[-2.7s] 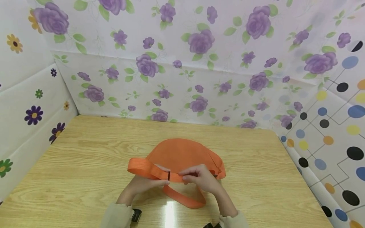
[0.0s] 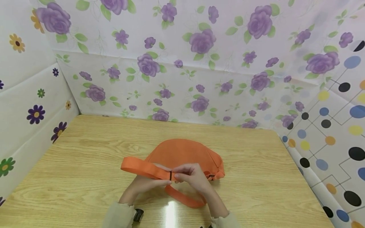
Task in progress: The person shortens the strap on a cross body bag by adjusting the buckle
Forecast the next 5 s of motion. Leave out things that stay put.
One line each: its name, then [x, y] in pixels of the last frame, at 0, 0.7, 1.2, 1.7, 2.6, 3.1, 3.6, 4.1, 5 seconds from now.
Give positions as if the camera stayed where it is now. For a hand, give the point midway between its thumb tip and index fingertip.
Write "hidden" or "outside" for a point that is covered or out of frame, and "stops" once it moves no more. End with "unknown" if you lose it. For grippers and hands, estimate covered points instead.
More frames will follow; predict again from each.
right hand: [172, 172] [179, 173] [179, 172] [177, 172] [176, 172] [180, 174] [182, 173] [180, 172] [176, 172]

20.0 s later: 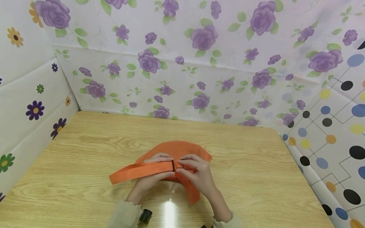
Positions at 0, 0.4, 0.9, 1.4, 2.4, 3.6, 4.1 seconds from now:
right hand: [176, 166] [176, 167] [174, 169] [175, 170] [176, 171] [172, 174] [172, 175]

